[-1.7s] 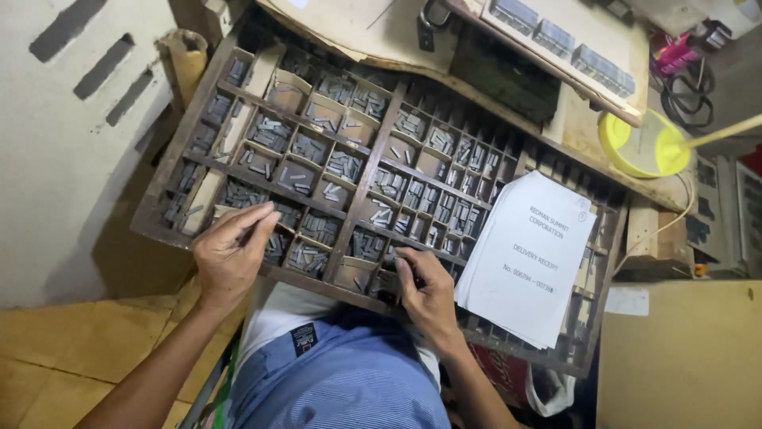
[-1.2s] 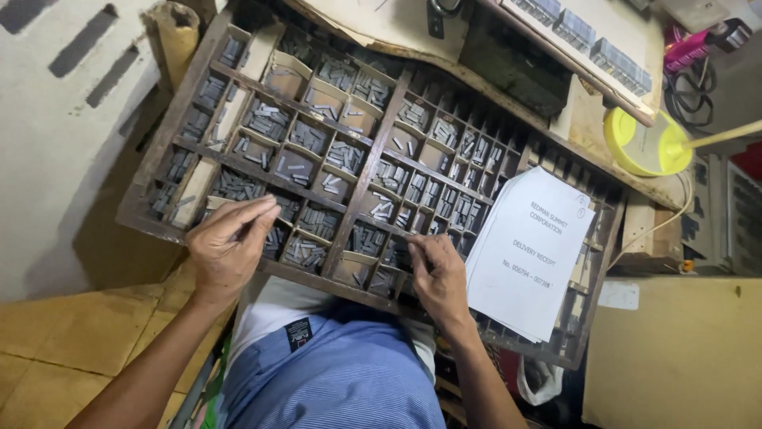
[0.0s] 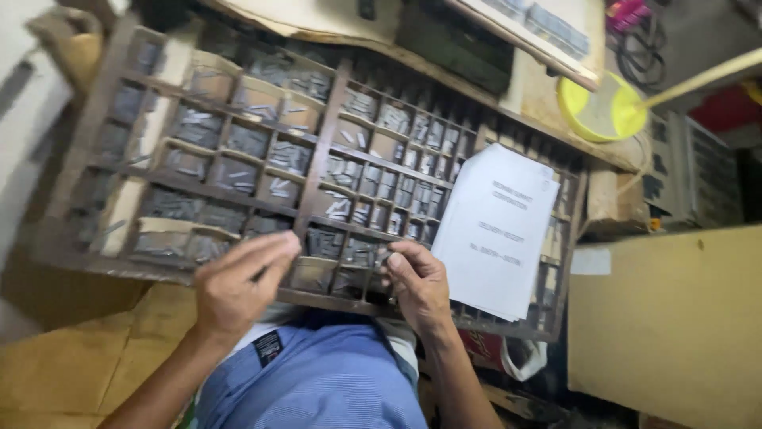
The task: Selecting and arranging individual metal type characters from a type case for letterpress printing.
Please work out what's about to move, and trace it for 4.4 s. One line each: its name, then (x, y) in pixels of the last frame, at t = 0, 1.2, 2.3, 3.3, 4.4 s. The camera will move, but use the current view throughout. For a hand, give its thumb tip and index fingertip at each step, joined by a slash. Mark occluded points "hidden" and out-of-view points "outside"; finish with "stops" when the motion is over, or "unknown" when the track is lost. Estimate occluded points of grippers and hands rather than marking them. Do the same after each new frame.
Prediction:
left hand: (291, 254)/(296, 248) (381, 286)/(383, 254) (384, 294)/(390, 262) (387, 295)/(392, 266) (382, 291)/(389, 265)
right hand: (390, 259)/(390, 247) (400, 285)/(384, 273) (402, 302)/(386, 287) (404, 304)/(391, 286) (402, 309)/(391, 284)

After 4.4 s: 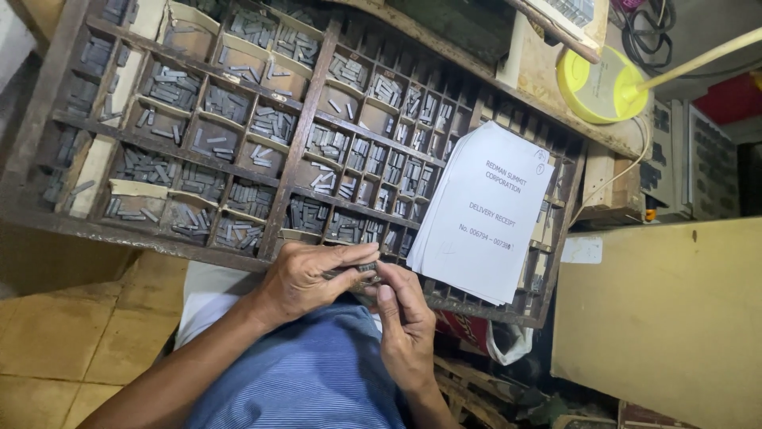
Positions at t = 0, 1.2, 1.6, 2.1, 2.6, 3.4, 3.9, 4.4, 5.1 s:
left hand: (364, 271)/(373, 244) (371, 197)/(379, 243) (262, 211)/(248, 167) (258, 213)/(247, 174) (248, 213)/(240, 173) (235, 187)/(233, 166) (227, 208)/(219, 176) (237, 205)/(234, 174) (243, 202)/(245, 179)
right hand: (383, 290)/(374, 264) (356, 236)/(372, 241) outside outside outside (512, 281)/(508, 284) (523, 292)/(517, 284) (542, 300)/(512, 305) (532, 285)/(502, 299)

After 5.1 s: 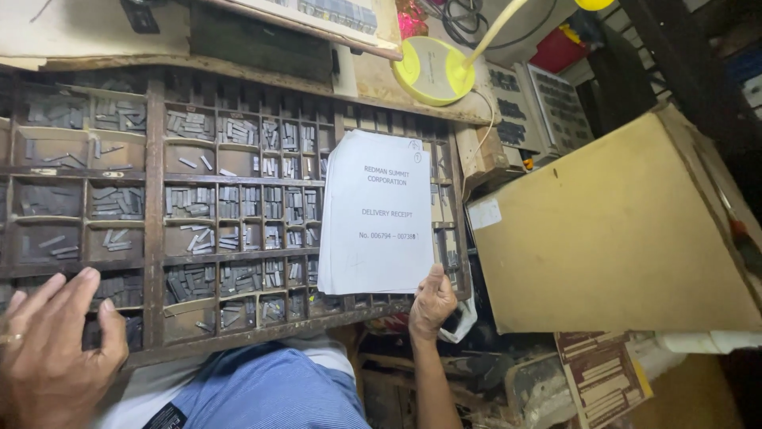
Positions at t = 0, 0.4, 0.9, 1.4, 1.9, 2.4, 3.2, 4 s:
left hand: (101, 301)/(93, 276) (95, 300)/(86, 279) (95, 300)/(86, 279) (96, 302)/(84, 279) (92, 306)/(82, 281) (122, 307)/(110, 293) (123, 310)/(117, 296) (123, 309)/(118, 298)
right hand: (439, 268)/(421, 290) (445, 272)/(442, 261) (440, 270)/(436, 260) (440, 270)/(434, 261) (381, 249)/(374, 240) (322, 177)/(319, 197) (284, 136)/(285, 122) (295, 133)/(293, 118)

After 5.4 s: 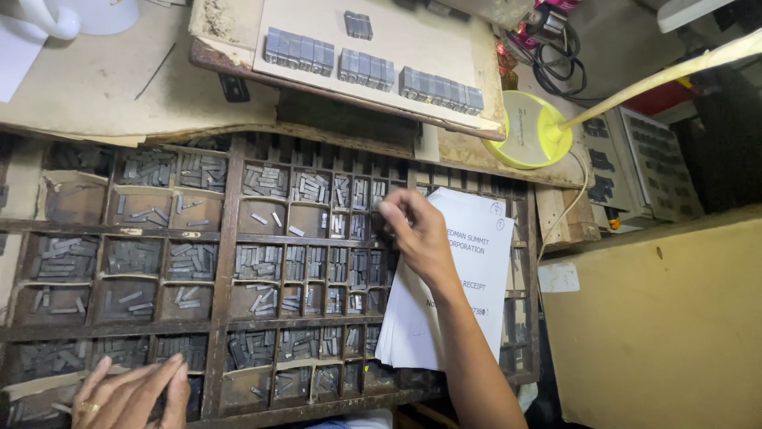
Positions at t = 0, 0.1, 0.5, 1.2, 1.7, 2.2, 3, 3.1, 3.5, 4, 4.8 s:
single metal type piece: hidden (379, 250) (376, 318) (372, 357) (331, 347) hidden hidden hidden hidden hidden hidden
left hand: (179, 370)/(181, 360) (214, 368)/(216, 357) (362, 335)/(370, 319) (364, 370)/(371, 351) (327, 357)/(325, 344) (301, 377)/(275, 418) stops
right hand: (383, 207)/(382, 215) (387, 239)/(385, 246) (386, 321)/(377, 329) (388, 370)/(370, 356) (338, 350)/(332, 345) (404, 202)/(398, 196) (393, 191)/(389, 186) (389, 192)/(384, 189) (385, 192)/(380, 189) (367, 196)/(367, 184) (370, 226)/(365, 218)

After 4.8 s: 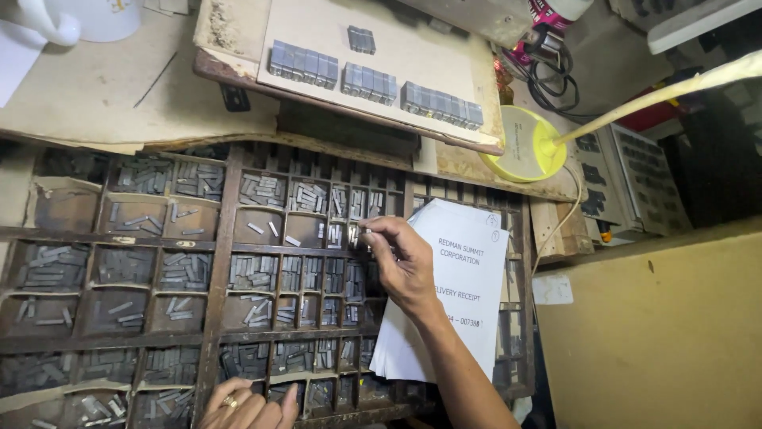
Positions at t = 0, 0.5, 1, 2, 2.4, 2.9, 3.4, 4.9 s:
single metal type piece: hidden hidden hidden hidden (394, 220) (394, 223) (293, 370) hidden
left hand: (296, 393)/outside (297, 389)/outside (299, 391)/outside (298, 391)/outside (296, 389)/(275, 427) (297, 388)/(275, 423) (295, 384)/(289, 360) (293, 388)/(296, 363)
right hand: (368, 236)/(363, 227) (358, 209)/(353, 200) (355, 223)/(358, 210) (356, 219)/(363, 218) (395, 230)/(403, 231) (393, 240)/(395, 227) (298, 367)/(292, 366) (387, 289)/(410, 268)

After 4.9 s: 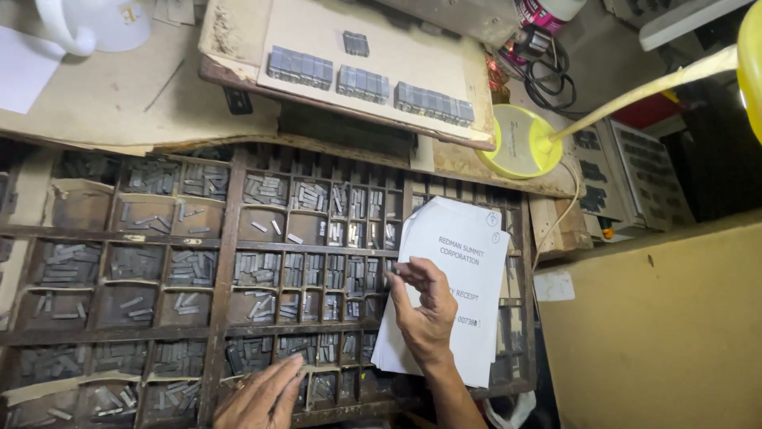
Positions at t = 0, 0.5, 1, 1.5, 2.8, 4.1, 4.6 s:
stack of delivery receipt papers: (445, 291) (445, 291) (445, 291) (445, 291) (445, 291) (466, 297) (464, 299)
left hand: (299, 379)/(301, 354) (300, 378)/(302, 354) (307, 398)/(308, 359) (297, 394)/(300, 355) (299, 380)/(299, 360) (300, 375)/(304, 353) (302, 382)/(309, 350)
right hand: (389, 282)/(410, 260) (385, 281)/(410, 257) (385, 268)/(389, 257) (385, 264)/(388, 254) (415, 258)/(419, 246) (386, 216)/(376, 199) (413, 227)/(417, 228)

